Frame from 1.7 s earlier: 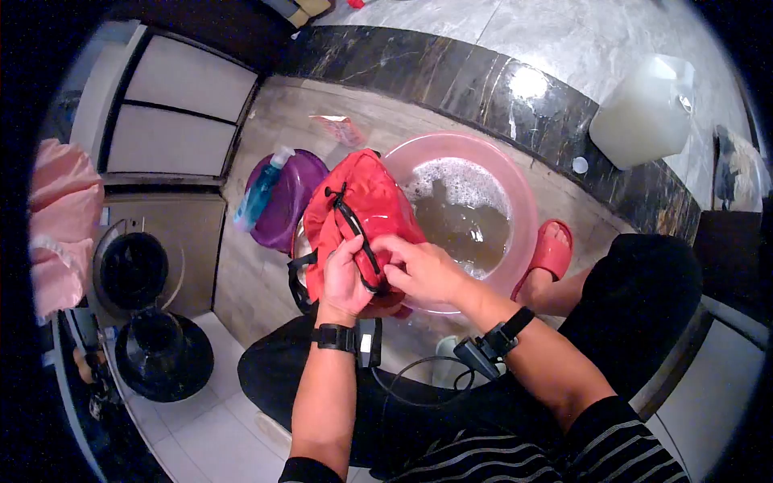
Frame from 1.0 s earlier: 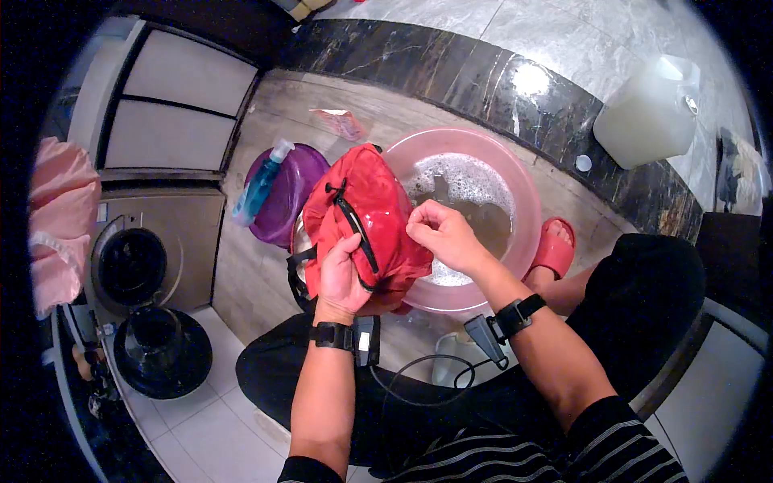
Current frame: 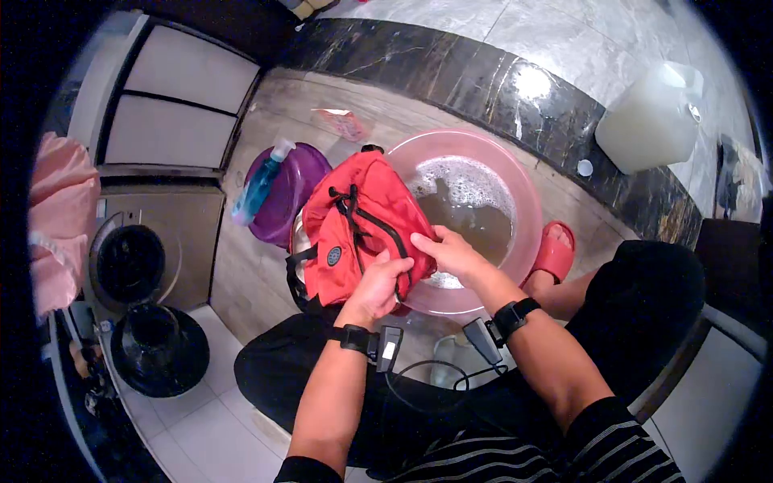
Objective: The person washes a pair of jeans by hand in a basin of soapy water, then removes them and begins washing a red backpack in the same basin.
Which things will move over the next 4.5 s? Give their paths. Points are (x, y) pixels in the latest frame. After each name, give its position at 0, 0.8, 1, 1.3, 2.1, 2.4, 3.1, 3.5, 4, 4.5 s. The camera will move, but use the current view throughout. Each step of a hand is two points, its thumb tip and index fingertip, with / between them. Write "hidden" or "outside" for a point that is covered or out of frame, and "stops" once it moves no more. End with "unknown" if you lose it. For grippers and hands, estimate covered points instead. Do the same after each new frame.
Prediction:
red backpack: (362, 227) (376, 229) (376, 229) (373, 234) (362, 221) (355, 225) (288, 270) (243, 283) (390, 251) (396, 223)
left hand: (411, 258)/(418, 243) (434, 242)/(432, 236) (445, 249)/(433, 252) (446, 260)/(442, 262) (417, 200)/(420, 200) (360, 193)/(384, 193) (213, 238)/(219, 221) (146, 267)/(150, 250) (355, 253)/(344, 222) (396, 239)/(392, 226)
right hand: (414, 236)/(420, 232) (450, 216)/(455, 226) (447, 226)/(455, 234) (443, 233)/(448, 240) (441, 190)/(438, 200) (399, 206)/(396, 207) (309, 261)/(333, 270) (235, 303)/(247, 300) (448, 237)/(451, 242) (461, 227)/(471, 223)

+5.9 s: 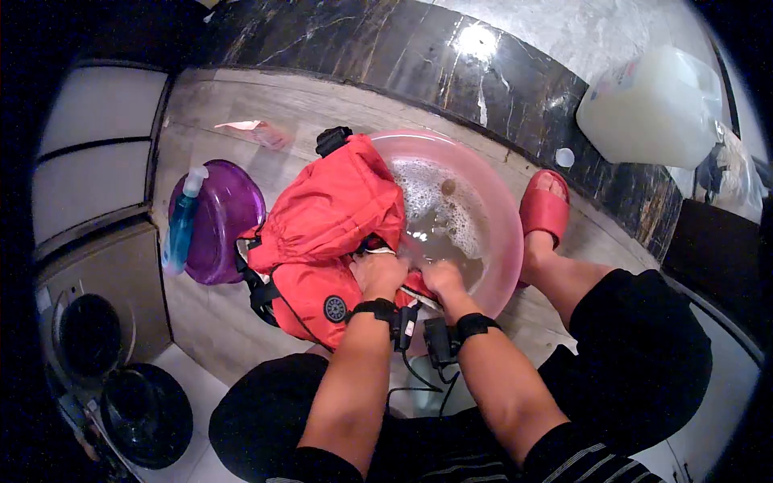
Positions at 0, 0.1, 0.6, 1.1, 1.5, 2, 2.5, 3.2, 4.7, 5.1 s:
red backpack: (332, 235) (330, 236) (356, 240) (342, 266) (310, 289) (323, 289) (333, 283) (341, 282) (337, 313) (357, 255)
left hand: (405, 260)/(377, 254) (404, 259)/(378, 256) (376, 229)/(377, 220) (351, 266)/(358, 262) (315, 280)/(340, 283) (324, 296)/(362, 296) (348, 292)/(374, 287) (360, 298)/(389, 298) (252, 341)/(246, 292) (342, 293)/(340, 271)
right hand: (417, 260)/(427, 267) (417, 260)/(429, 268) (429, 242)/(428, 228) (365, 286)/(370, 259) (320, 337)/(333, 311) (338, 309)/(349, 309) (364, 297)/(372, 297) (381, 256)/(390, 262) (434, 265)/(410, 249) (444, 235)/(450, 225)

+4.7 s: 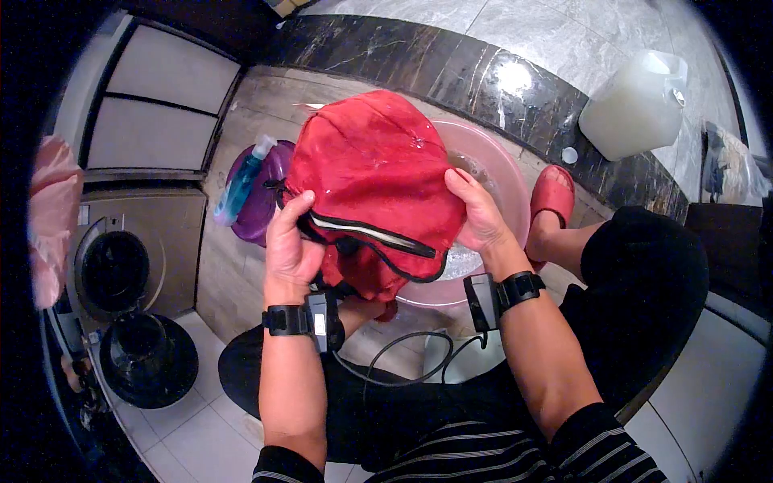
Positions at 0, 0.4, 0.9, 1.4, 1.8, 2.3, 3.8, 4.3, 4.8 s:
red backpack: (374, 193) (393, 196) (389, 199) (382, 209) (376, 209) (392, 195) (383, 185) (384, 201) (384, 212)
left hand: (309, 192)/(314, 167) (377, 212)/(378, 196) (421, 257)/(414, 245) (433, 264)/(416, 241) (433, 263)/(414, 239) (433, 201)/(439, 206) (393, 205)/(414, 213) (310, 186)/(330, 177) (299, 192)/(337, 176)
right hand: (447, 170)/(432, 166) (463, 198)/(469, 196) (433, 229)/(437, 204) (441, 237)/(437, 226) (439, 233)/(440, 214) (449, 187)/(445, 181) (386, 205)/(394, 219) (429, 186)/(440, 196) (441, 221)/(447, 188)

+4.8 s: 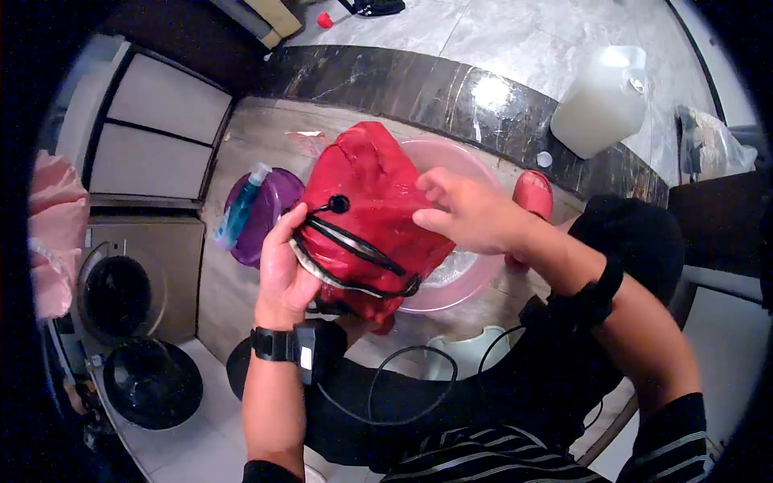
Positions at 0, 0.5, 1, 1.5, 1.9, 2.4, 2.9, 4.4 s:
red backpack: (372, 217) (353, 209) (349, 212) (349, 213) (354, 212) stops
left hand: (299, 203)/(331, 189) (286, 202)/(315, 181) (288, 207)/(321, 183) (297, 214)/(324, 191) (336, 221)/(342, 198) (354, 233)/(350, 196) (351, 243)/(348, 198) (357, 233)/(353, 198)
right hand: (422, 221)/(425, 194) (391, 211)/(400, 225) (391, 213)/(404, 229) (388, 218)/(402, 230) (388, 220)/(402, 233) (385, 228)/(398, 238) stops

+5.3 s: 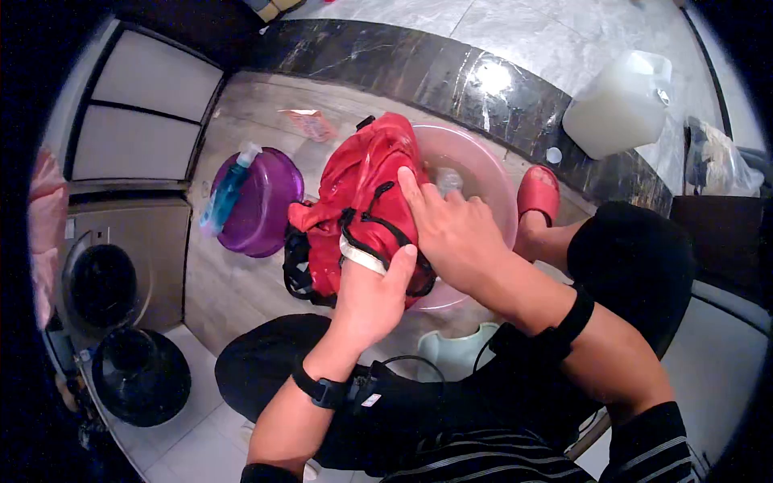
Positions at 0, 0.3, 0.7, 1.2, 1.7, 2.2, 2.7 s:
red backpack: (362, 209) (357, 209) (356, 213) (358, 211) (358, 216) (348, 216) (351, 227)
left hand: (410, 251)/(407, 212) (401, 249)/(399, 223) (372, 255)/(373, 214) (405, 288)/(409, 253) (395, 248)/(417, 233) (259, 182)/(289, 160) (290, 207)/(312, 176)
right hand: (429, 227)/(416, 167) (424, 236)/(417, 171) (415, 207)/(400, 177) (404, 208)/(376, 189) (413, 225)/(419, 218) (438, 266)/(438, 262) (400, 237)/(400, 196)

